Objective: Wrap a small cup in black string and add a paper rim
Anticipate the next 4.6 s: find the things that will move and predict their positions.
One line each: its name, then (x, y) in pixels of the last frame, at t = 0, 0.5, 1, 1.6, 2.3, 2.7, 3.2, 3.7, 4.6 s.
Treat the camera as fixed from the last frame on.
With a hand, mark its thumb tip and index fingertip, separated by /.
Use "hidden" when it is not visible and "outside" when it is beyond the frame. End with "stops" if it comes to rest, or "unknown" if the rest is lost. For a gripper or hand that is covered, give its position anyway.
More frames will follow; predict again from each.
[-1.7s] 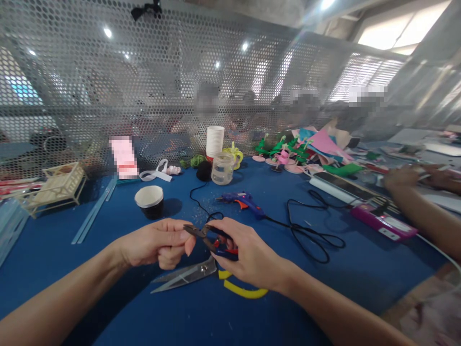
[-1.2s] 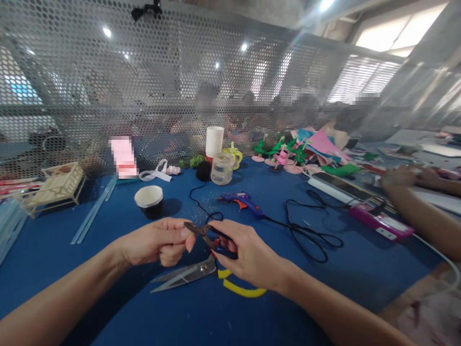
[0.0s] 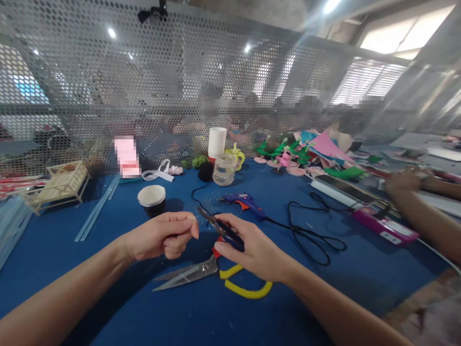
dark-handled pliers: (220, 228) (217, 226) (217, 227) (217, 228) (213, 228) (215, 230) (217, 234) (215, 237) (212, 233)
thin silver wire: (192, 232) (194, 226) (190, 225) (183, 229) (167, 245) (169, 249) (172, 253) (171, 257) (173, 245)
left hand: (194, 221)/(195, 237) (195, 217)/(200, 231) (196, 215)/(201, 230) (193, 217)/(188, 224) (186, 219)/(186, 228) (189, 224)/(188, 232) (190, 225)/(189, 233) (191, 231)/(189, 236) (187, 225)/(180, 231)

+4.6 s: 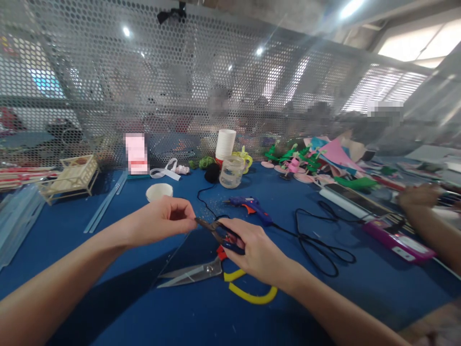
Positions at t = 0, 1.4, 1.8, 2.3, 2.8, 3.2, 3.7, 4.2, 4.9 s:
dark-handled pliers: (219, 234) (223, 228) (226, 228) (228, 233) (225, 230) (227, 233) (225, 232) stops
thin silver wire: (181, 242) (198, 230) (199, 242) (193, 240) (200, 237) (203, 235) (200, 225) stops
left hand: (197, 224)/(189, 229) (202, 218)/(198, 228) (207, 223)/(194, 230) (204, 223)/(197, 234) (204, 223)/(195, 229) (207, 219)/(205, 230) (203, 223)/(193, 230) (207, 229)/(197, 233) (199, 226)/(193, 233)
right hand: (226, 245)/(213, 228) (222, 239)/(212, 229) (225, 241)/(213, 227) (225, 244)/(212, 230) (223, 244)/(214, 227) (225, 246)/(210, 230) (229, 244)/(216, 233) (223, 247)/(210, 239) (229, 245)/(214, 235)

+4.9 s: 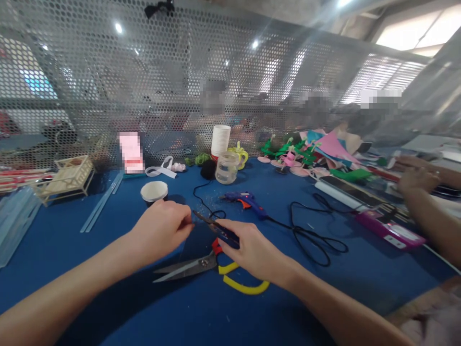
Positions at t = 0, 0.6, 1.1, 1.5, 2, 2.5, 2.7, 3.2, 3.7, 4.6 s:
dark-handled pliers: (216, 228) (218, 227) (225, 224) (223, 223) (220, 229) (220, 230) (221, 231) (218, 227) (221, 226) (223, 223)
left hand: (192, 222)/(186, 229) (193, 222)/(187, 227) (202, 226)/(189, 239) (200, 222)/(190, 232) (200, 219)/(192, 230) (202, 227)/(189, 234) (196, 222)/(187, 234) (196, 221)/(189, 227) (203, 228)/(189, 235) (200, 227)/(190, 236)

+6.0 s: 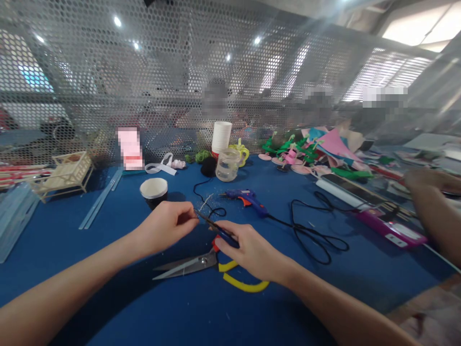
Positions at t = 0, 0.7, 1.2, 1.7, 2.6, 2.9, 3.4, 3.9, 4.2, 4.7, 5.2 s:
dark-handled pliers: (218, 229) (219, 228) (220, 226) (220, 223) (220, 225) (223, 220) (221, 221) (219, 226) (222, 229) (221, 227) (218, 227)
left hand: (198, 223)/(190, 230) (202, 223)/(191, 229) (198, 217)/(193, 225) (202, 214)/(197, 228) (201, 224)/(192, 230) (201, 216)/(196, 226) (197, 219)/(189, 224) (201, 214)/(194, 222) (199, 215)/(203, 226) (196, 214)/(195, 229) (199, 217)/(189, 226)
right hand: (217, 240)/(208, 235) (218, 239)/(206, 233) (218, 238)/(206, 233) (220, 234)/(208, 231) (221, 235)/(210, 231) (221, 231)/(211, 227) (220, 232)/(211, 222) (217, 238)/(208, 232) stops

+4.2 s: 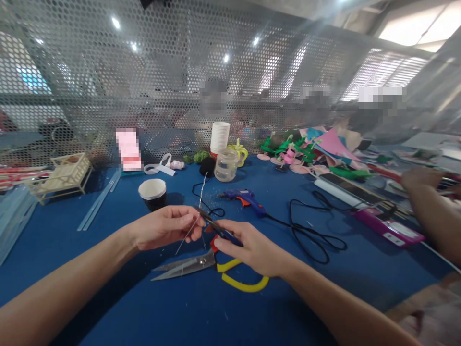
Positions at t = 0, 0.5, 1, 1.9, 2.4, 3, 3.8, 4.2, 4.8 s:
dark-handled pliers: (220, 230) (219, 227) (217, 228) (216, 228) (218, 227) (216, 228) (218, 225) (219, 222) (211, 228)
thin silver wire: (200, 213) (196, 212) (197, 211) (196, 210) (199, 207) (200, 207) (201, 205) (201, 204) (195, 208)
left hand: (197, 216)/(201, 227) (194, 214)/(193, 230) (197, 218)/(187, 227) (196, 218)/(187, 226) (197, 212)/(192, 220) (192, 216)/(185, 223) (192, 210)/(187, 218) (192, 217)/(189, 225) (187, 221)/(179, 227)
right hand: (214, 240)/(204, 236) (215, 240)/(204, 234) (216, 238)/(207, 235) (213, 239)/(207, 232) (216, 236)/(208, 231) (214, 238)/(207, 235) (216, 233)/(209, 227) (216, 232)/(207, 225) (209, 239)/(203, 233)

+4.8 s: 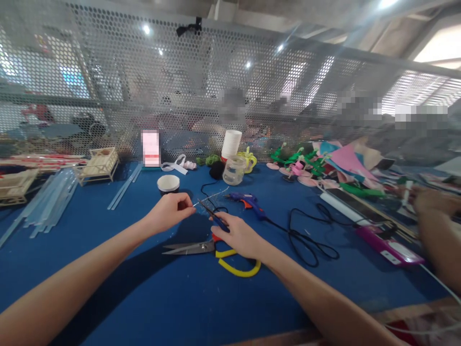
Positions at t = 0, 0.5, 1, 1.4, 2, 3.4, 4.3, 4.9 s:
thin silver wire: (204, 200) (205, 196) (207, 201) (207, 201) (212, 202) stops
left hand: (196, 209)/(190, 213) (195, 208)/(196, 208) (198, 210)/(192, 215) (196, 211)/(192, 214) (198, 205)/(199, 216) (201, 219)/(189, 226) (193, 214)/(188, 221) (198, 216)/(191, 222)

